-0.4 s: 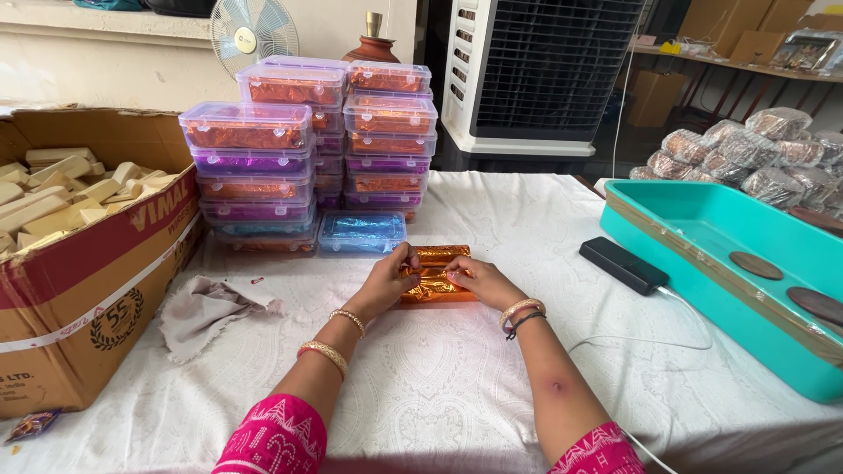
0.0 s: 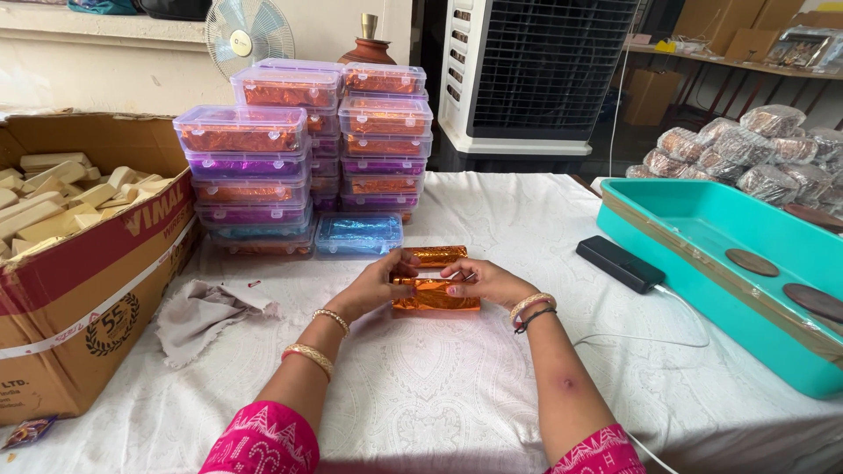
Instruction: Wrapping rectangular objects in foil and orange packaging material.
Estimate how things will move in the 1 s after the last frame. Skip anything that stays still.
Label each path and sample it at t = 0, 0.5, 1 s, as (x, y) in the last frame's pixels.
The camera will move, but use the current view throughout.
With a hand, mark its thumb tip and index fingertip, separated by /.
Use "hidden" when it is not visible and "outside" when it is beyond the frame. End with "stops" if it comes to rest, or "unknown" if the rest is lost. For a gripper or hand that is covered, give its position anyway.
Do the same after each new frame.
orange foil-wrapped bar: (436, 294) (449, 288) (491, 257)
left hand: (415, 291)/(418, 266) (422, 298)/(433, 277) (469, 266)/(485, 253)
right hand: (446, 291)/(443, 280) (465, 298)/(455, 272) (509, 273)/(505, 246)

